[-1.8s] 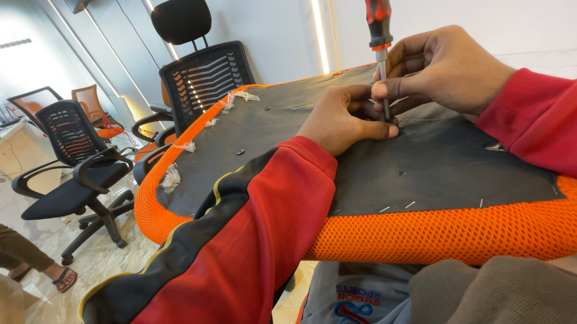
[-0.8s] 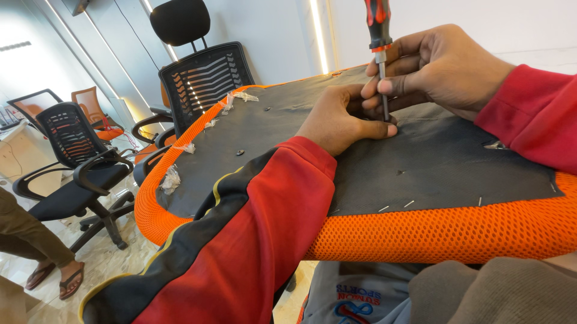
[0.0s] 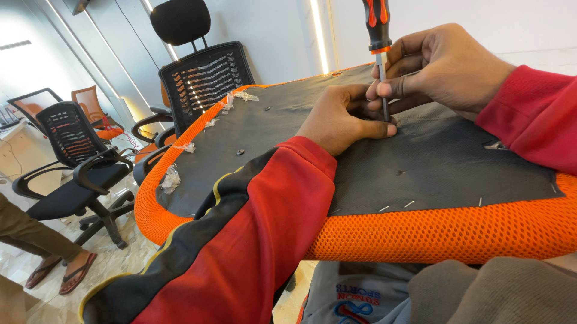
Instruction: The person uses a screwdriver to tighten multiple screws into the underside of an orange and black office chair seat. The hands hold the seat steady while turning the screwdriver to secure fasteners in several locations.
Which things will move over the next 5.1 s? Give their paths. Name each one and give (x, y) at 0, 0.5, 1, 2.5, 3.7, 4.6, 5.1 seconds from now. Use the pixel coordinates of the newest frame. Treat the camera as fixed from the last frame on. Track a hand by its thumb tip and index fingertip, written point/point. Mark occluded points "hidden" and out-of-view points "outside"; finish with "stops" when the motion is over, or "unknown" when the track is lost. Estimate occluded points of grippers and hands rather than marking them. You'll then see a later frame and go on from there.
red and black screwdriver: (380, 48) (377, 48) (370, 47) (419, 41) (407, 27) (370, 31) (370, 33)
silver screw: (388, 123) (386, 121) (388, 122) hidden (386, 170) stops
silver screw: hidden hidden hidden (379, 80) hidden (377, 103) (378, 104)
left hand: (392, 132)/(387, 106) (393, 130)/(389, 104) (396, 131)/(386, 110) (400, 122)/(380, 95) (407, 124)/(378, 104) (391, 111)/(374, 121) (382, 110)/(377, 112)
right hand: (382, 87)/(375, 72) (373, 81)/(367, 63) (371, 47)/(362, 53) (404, 59)/(401, 69) (389, 48)/(393, 46) (365, 73)/(378, 70) (369, 68)/(363, 73)

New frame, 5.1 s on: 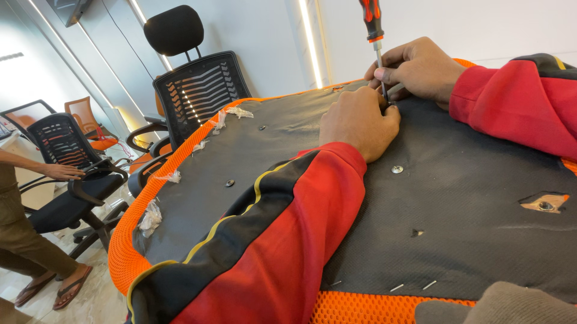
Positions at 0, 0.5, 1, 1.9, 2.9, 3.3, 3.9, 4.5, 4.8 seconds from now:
red and black screwdriver: (376, 39) (374, 38) (378, 37) (391, 36) (385, 33) (388, 35) (385, 32) (377, 34) (388, 33)
left hand: (393, 110)/(386, 113) (397, 112)/(391, 111) (397, 111)/(391, 109) (402, 113)/(366, 110) (411, 115)/(378, 96) (411, 116)/(382, 101) (412, 115)/(379, 102) (413, 116)/(380, 101) (413, 116)/(385, 105)
right hand: (376, 72)/(369, 76) (378, 77)/(378, 74) (374, 80)/(374, 75) (380, 70)/(379, 68) (387, 66)/(380, 64) (384, 68)/(384, 58) (387, 64)/(380, 60) (389, 65)/(377, 62) (383, 69)/(381, 63)

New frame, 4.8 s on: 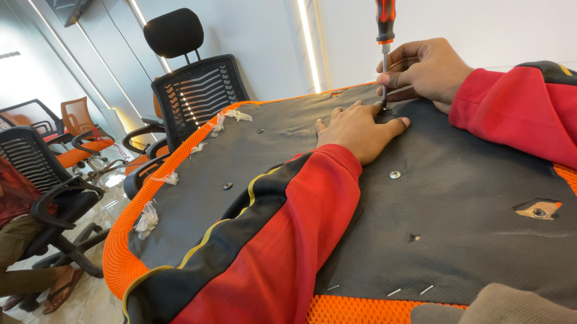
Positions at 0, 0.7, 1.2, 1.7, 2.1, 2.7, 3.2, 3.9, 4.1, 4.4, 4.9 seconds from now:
left hand: (409, 123)/(381, 112) (408, 125)/(381, 103) (407, 124)/(378, 113) (408, 125)/(380, 109) (407, 123)/(367, 101) (408, 124)/(379, 109) (408, 123)/(372, 100) (408, 123)/(384, 113) (406, 122)/(383, 115) (402, 125)/(388, 112) (403, 124)/(366, 86)
right hand: (380, 76)/(378, 71) (385, 72)/(375, 68) (383, 67)/(377, 63) (388, 65)/(379, 62) (381, 70)/(383, 63) (384, 65)/(377, 64) (386, 71)/(382, 65) (384, 81)/(374, 70) (384, 80)/(375, 75) (385, 81)/(372, 74) (379, 73)/(381, 67)

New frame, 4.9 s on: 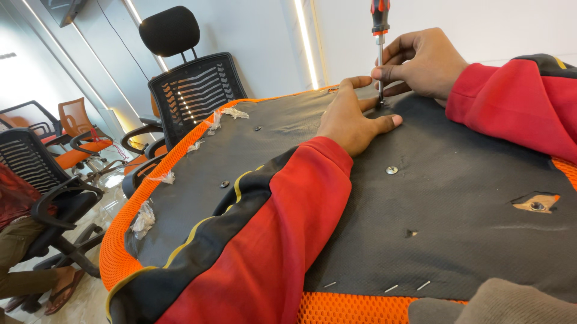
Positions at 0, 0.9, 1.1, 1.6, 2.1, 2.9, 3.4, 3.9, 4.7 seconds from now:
red and black screwdriver: (380, 33) (378, 34) (380, 33) (376, 34) (384, 31) (383, 31) (387, 31) (348, 79) (346, 101)
left hand: (401, 121)/(363, 83) (398, 123)/(346, 76) (395, 122)/(347, 76) (393, 123)/(343, 73) (395, 122)/(342, 76) (396, 122)/(353, 81) (398, 123)/(351, 77) (346, 73)/(330, 79) (354, 93)/(351, 104)
right hand: (376, 70)/(378, 63) (382, 68)/(374, 68) (378, 65)/(372, 65) (379, 64)/(374, 63) (383, 60)/(377, 54) (374, 65)/(373, 64) (390, 63)/(379, 59) (363, 102)/(361, 100) (376, 105)/(377, 95)

